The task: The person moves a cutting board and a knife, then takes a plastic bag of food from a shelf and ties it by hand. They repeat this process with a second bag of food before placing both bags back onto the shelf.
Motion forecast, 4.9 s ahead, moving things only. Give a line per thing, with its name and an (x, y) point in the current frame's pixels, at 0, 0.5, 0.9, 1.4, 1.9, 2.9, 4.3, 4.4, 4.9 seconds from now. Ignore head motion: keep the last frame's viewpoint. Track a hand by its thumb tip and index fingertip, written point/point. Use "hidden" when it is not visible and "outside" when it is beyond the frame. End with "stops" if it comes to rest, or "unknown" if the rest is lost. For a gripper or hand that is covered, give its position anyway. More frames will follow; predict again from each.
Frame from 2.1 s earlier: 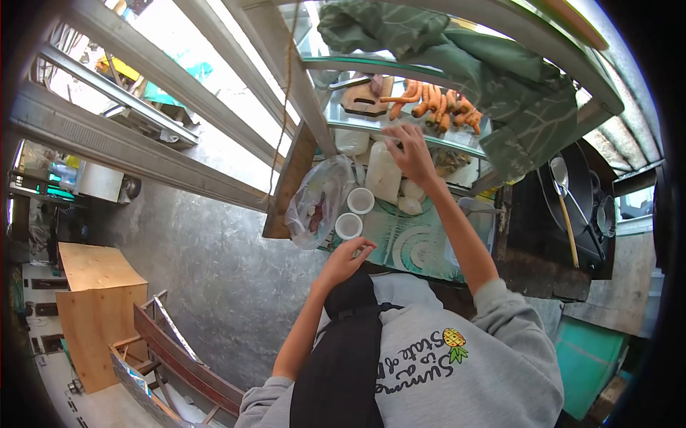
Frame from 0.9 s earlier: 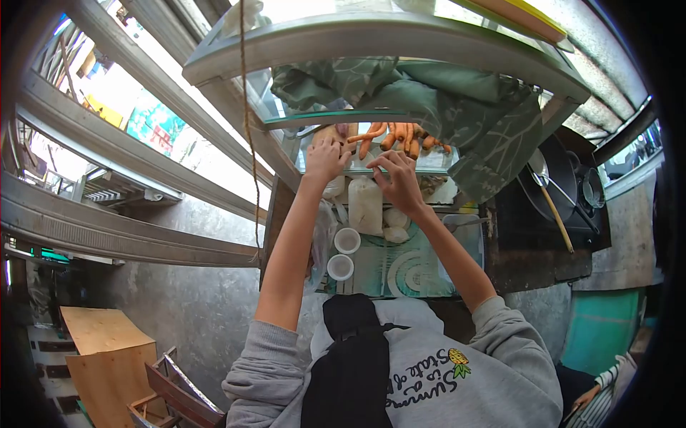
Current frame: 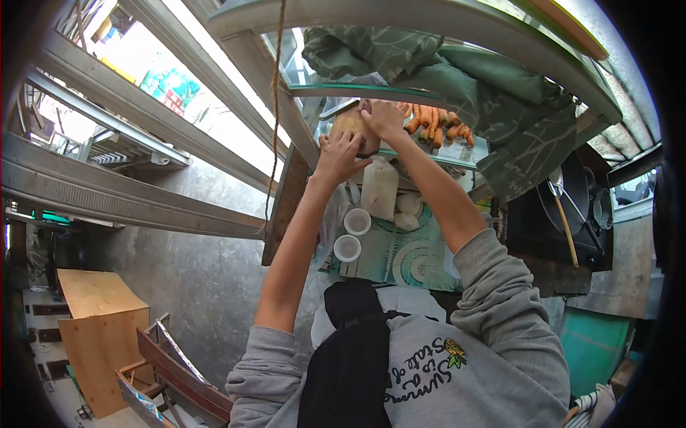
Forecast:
wooden cutting board: (354, 128) (353, 129) (350, 134) (354, 139) (351, 152) (375, 237) (427, 252) (424, 252) (415, 250)
kitchen knife: (339, 108) (339, 108) (339, 108) (338, 110) (365, 101) (464, 190) (479, 274) (476, 274) (455, 260)
purple sweet potato: (366, 106) hidden hidden hidden hidden (351, 90) stops
left hand: (372, 161)/(358, 140) (369, 165)/(359, 147) (367, 172)/(359, 155) (359, 174)/(360, 156) (342, 188)/(344, 172) (348, 282)/(355, 277) (388, 256)/(398, 257) (388, 255)/(395, 255) (388, 256)/(395, 251)
right hand: (363, 115)/(368, 105) (364, 83)/(370, 81) (344, 89)/(347, 90) (350, 110)/(340, 99) (367, 100)/(359, 88) (481, 182)/(470, 164) (464, 284)/(465, 280) (460, 285)/(461, 281) (439, 293)/(440, 280)

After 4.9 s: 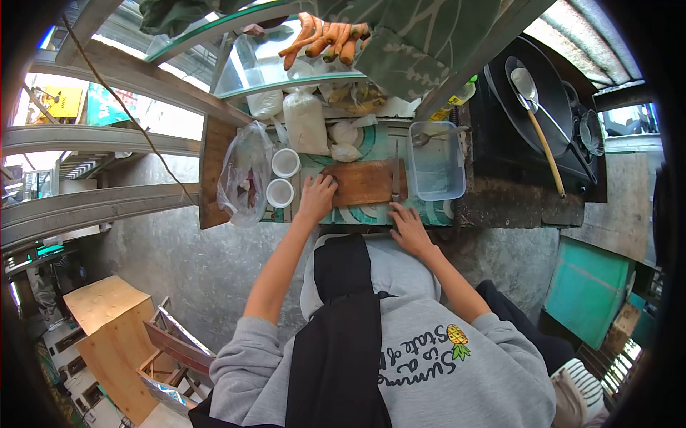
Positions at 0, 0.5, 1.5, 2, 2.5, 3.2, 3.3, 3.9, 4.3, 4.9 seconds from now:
left hand: (328, 194)/(334, 188) (366, 203)/(362, 180) (358, 217)/(356, 209) (326, 218)/(321, 212) (329, 217)/(326, 204) stops
right hand: (393, 230)/(392, 215) (400, 218)/(392, 204) (386, 206)/(384, 188) (348, 204)/(354, 179) (353, 207)/(353, 182) (357, 204)/(352, 184) (360, 206)/(351, 186) (363, 195)/(361, 172) (362, 204)/(353, 184) (364, 144)/(369, 138)

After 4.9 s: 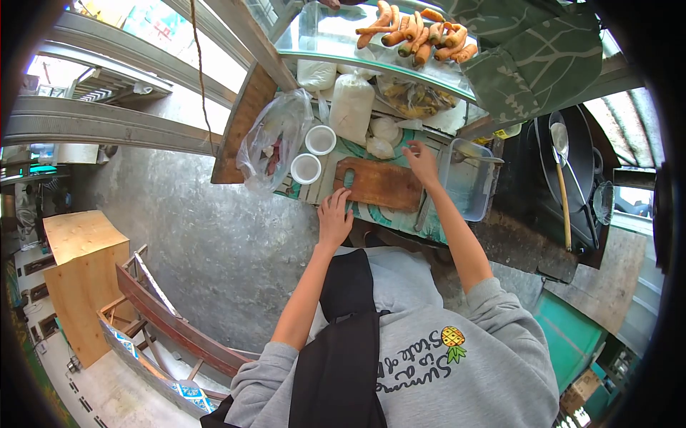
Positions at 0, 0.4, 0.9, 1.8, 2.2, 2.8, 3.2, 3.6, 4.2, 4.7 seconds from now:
large plastic bag of white flour: (352, 107) (352, 107) (349, 107) (352, 120) (355, 123) (352, 122) (352, 123) (349, 125) (348, 128) (348, 132)
left hand: (350, 212)/(349, 192) (354, 205)/(352, 184) (350, 198)/(349, 178) (357, 103)/(341, 93) (353, 102)/(347, 96) (349, 96)/(341, 104) (344, 94)/(346, 103) (346, 94)/(342, 104) (334, 114)/(333, 104) (339, 114)/(334, 107)
right hand: (404, 146)/(409, 142) (368, 122)/(375, 117) (340, 103)/(373, 87) (358, 137)/(368, 118) (383, 134)/(395, 128) (401, 123)/(398, 119) (398, 130)/(401, 122) (349, 113)/(353, 107) (346, 115)/(351, 108) (343, 114)/(349, 110)

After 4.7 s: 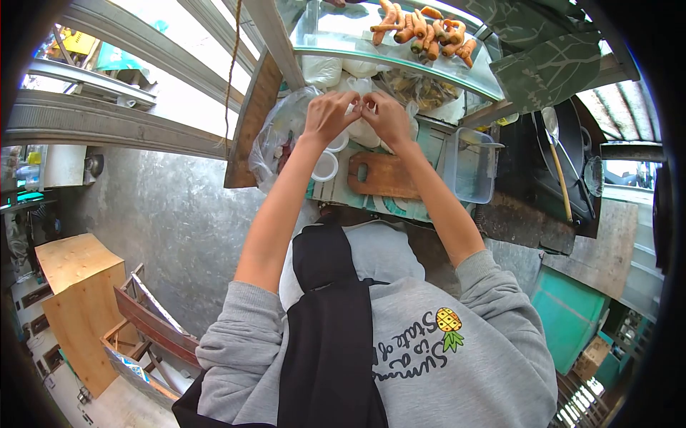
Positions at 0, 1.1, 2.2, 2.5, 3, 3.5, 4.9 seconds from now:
left hand: (359, 108)/(354, 103) (359, 114)/(356, 105) (365, 106)/(356, 99) (363, 106)/(357, 98) (363, 106)/(357, 99) (363, 104)/(358, 98) (355, 93)/(353, 87)
right hand: (362, 108)/(366, 104) (367, 111)/(367, 107) (366, 97)/(371, 105) (356, 96)/(366, 107) (358, 100)/(365, 103) (355, 101)/(364, 104) (364, 92)/(358, 85)

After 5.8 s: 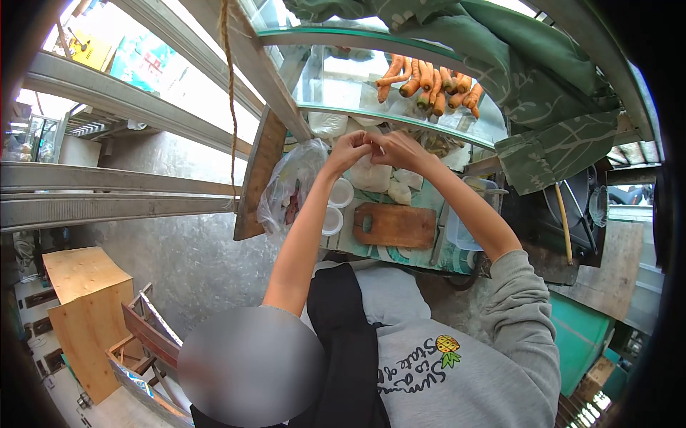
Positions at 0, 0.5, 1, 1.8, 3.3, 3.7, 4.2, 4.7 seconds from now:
right hand: (373, 158)/(371, 144) (374, 160)/(373, 152) (378, 157)/(377, 145) (379, 155)/(374, 140) (369, 159)/(369, 150) (372, 162)/(371, 153) (379, 160)/(384, 155) (379, 161)/(379, 151)

